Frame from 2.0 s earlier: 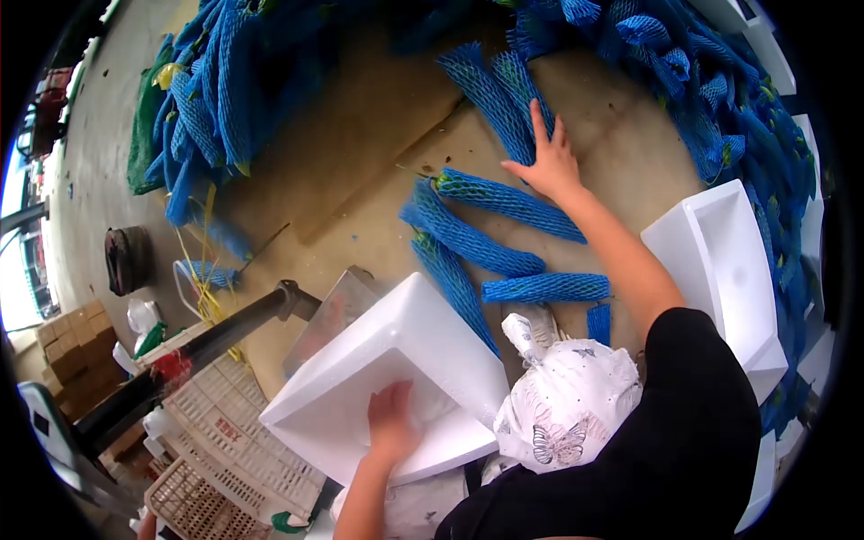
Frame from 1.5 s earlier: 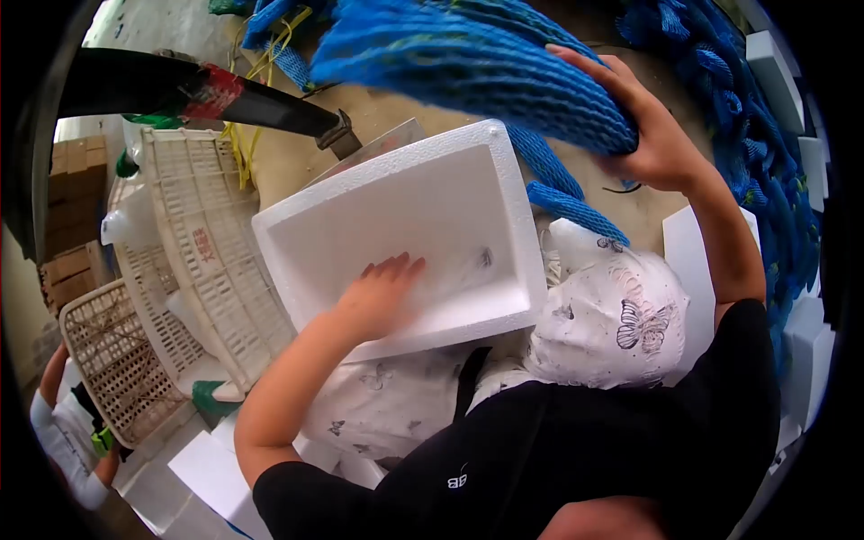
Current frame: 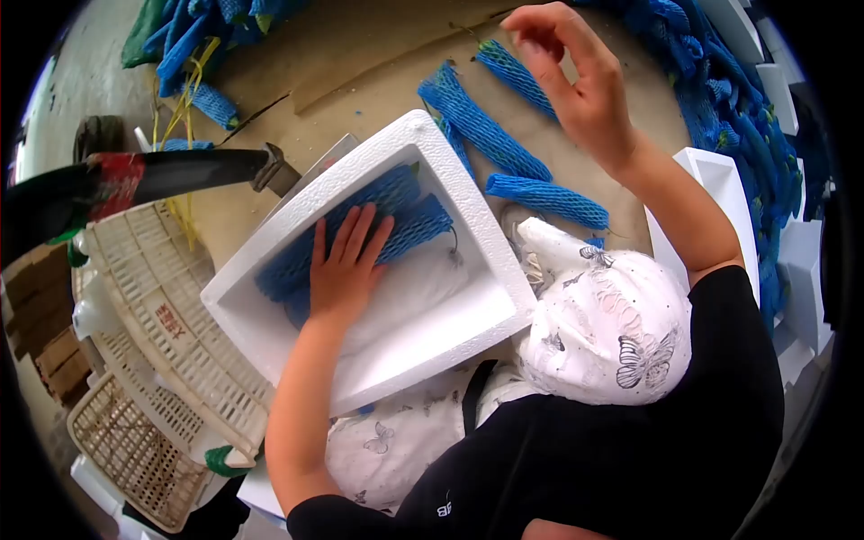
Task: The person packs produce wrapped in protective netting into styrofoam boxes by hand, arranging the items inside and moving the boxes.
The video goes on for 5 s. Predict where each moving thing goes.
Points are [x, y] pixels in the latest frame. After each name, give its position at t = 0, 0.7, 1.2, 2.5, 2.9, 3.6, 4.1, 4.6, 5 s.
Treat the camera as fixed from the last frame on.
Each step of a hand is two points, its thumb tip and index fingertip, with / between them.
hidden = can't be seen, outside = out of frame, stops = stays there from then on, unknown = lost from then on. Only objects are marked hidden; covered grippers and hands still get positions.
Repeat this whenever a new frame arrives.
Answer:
pair of gourds in blue netting: [358, 240] [338, 223] [325, 258] [337, 238] stops
gourd in blue netting: [518, 77] [518, 77] [515, 61] [397, 312] [422, 287] [420, 294] [410, 305] stops
slim gourd in blue netting: [547, 200] [535, 120] [536, 96] [353, 302] [381, 43] [567, 101] stops
gourd in blue netting: [483, 128] [483, 128] hidden hidden hidden [474, 123] [530, 32] [255, 247] [332, 287]
gourd in blue netting: [452, 138] [452, 138] [452, 138] [452, 138] [452, 138] [452, 138] [502, 79] [463, 396] [189, 343]
left hand: [380, 267]/[390, 223] [342, 279]/[370, 242] [383, 309]/[372, 277] [334, 345]/[302, 306] [374, 322]/[339, 278] [406, 335]/[383, 295] [377, 310]/[355, 251] [285, 341]/[221, 290] [344, 320]/[315, 272]
right hand: [504, 92]/[494, 65] [520, 154]/[526, 94] [562, 140]/[540, 70] [411, 250]/[355, 252] [532, 134]/[516, 71] [469, 169]/[469, 139] [494, 73]/[497, 10] unknown

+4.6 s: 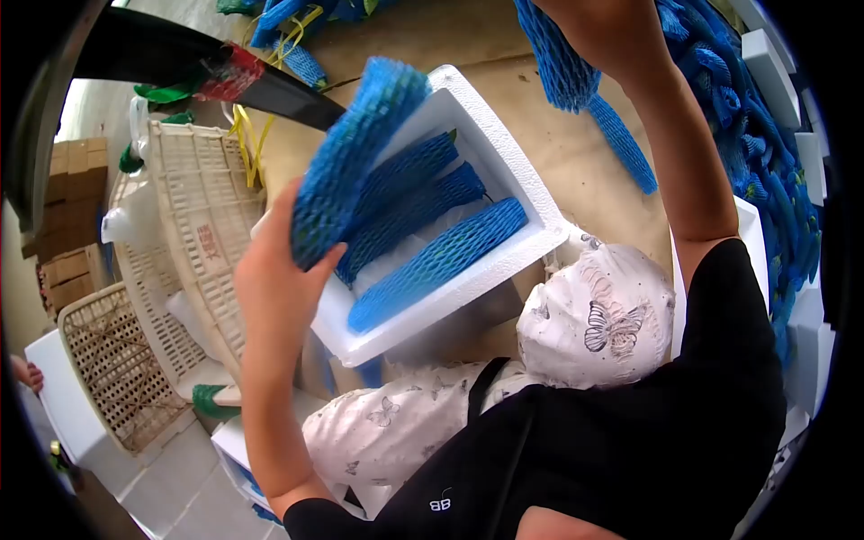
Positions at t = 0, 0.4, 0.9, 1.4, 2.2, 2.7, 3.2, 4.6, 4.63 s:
gourd in blue netting: [348, 155] [387, 233] [420, 252] [440, 255] [439, 239] [436, 243] [454, 231] [437, 247] [437, 247]
gourd in blue netting: [556, 54] [290, 178] [371, 218] [371, 230] [421, 199] [421, 199] hidden hidden hidden
gourd in blue netting: hidden hidden hidden hidden outside outside [274, 131] [357, 252] [357, 252]
left hand: [341, 249]/[303, 184] [386, 268]/[375, 214] [391, 281]/[405, 257] [393, 288]/[392, 262] [414, 242]/[390, 205] [405, 235]/[380, 206] [418, 238]/[397, 211] outside [311, 531]/outside

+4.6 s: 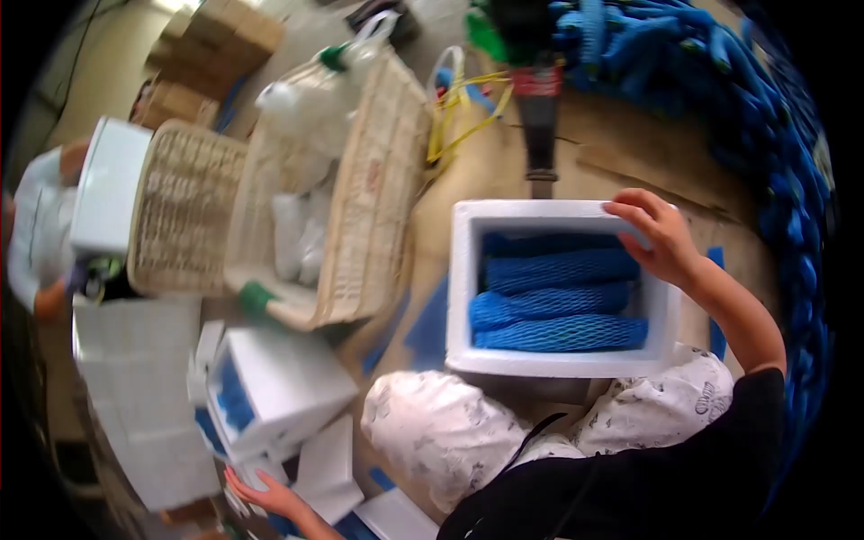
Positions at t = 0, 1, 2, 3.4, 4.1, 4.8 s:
gourd in blue netting: [560, 333] [560, 333] [560, 333] [560, 333] [560, 333] [580, 336]
gourd in blue netting: hidden [682, 161] [582, 263] hidden [608, 272] [602, 252]
gourd in blue netting: hidden hidden hidden [665, 99] [674, 218] [624, 259]
left hand: [264, 477]/[237, 475] [571, 312]/[560, 275] [581, 322]/[586, 285] [590, 307]/[585, 294] [599, 281]/[628, 256] [535, 335]/[555, 292]
right hand: [631, 233]/[614, 209] [690, 186]/[698, 168] [585, 278]/[561, 242] [640, 93]/[663, 92] [688, 248]/[691, 227] [668, 309]/[642, 230]

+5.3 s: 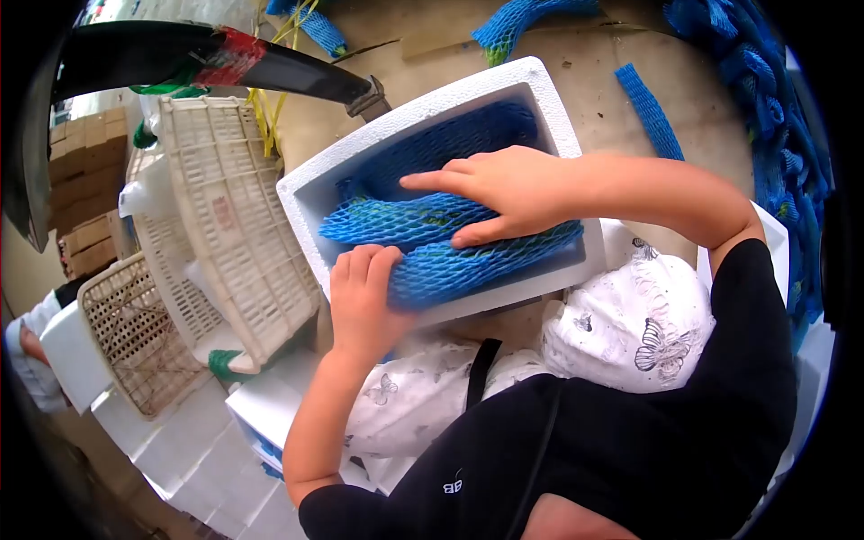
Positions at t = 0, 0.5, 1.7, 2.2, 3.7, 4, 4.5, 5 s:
gourd in blue netting: [473, 263] [480, 247] [500, 259] stops
slim gourd in blue netting: [651, 115] [651, 115] [651, 115] [658, 125] [439, 150] [439, 144] [468, 127] hidden
gourd in blue netting: [419, 219] [411, 201] [453, 171] [488, 167] [476, 188] [474, 187] [457, 192] [435, 200]
gourd in blue netting: hidden hidden hidden hidden outside outside [606, 206] [396, 162]
left hand: [415, 298]/[399, 257] [406, 273]/[397, 233] [417, 270]/[376, 225] [478, 242]/[440, 160] [454, 215]/[408, 160] [456, 209]/[408, 155] [488, 282]/[473, 189] [491, 318]/[485, 243]
right hand: [466, 225]/[425, 183] [427, 218]/[392, 178] [438, 255]/[380, 242] [642, 139]/[658, 102] outside [618, 6]/outside [778, 257]/[718, 68] [618, 146]/[603, 39]

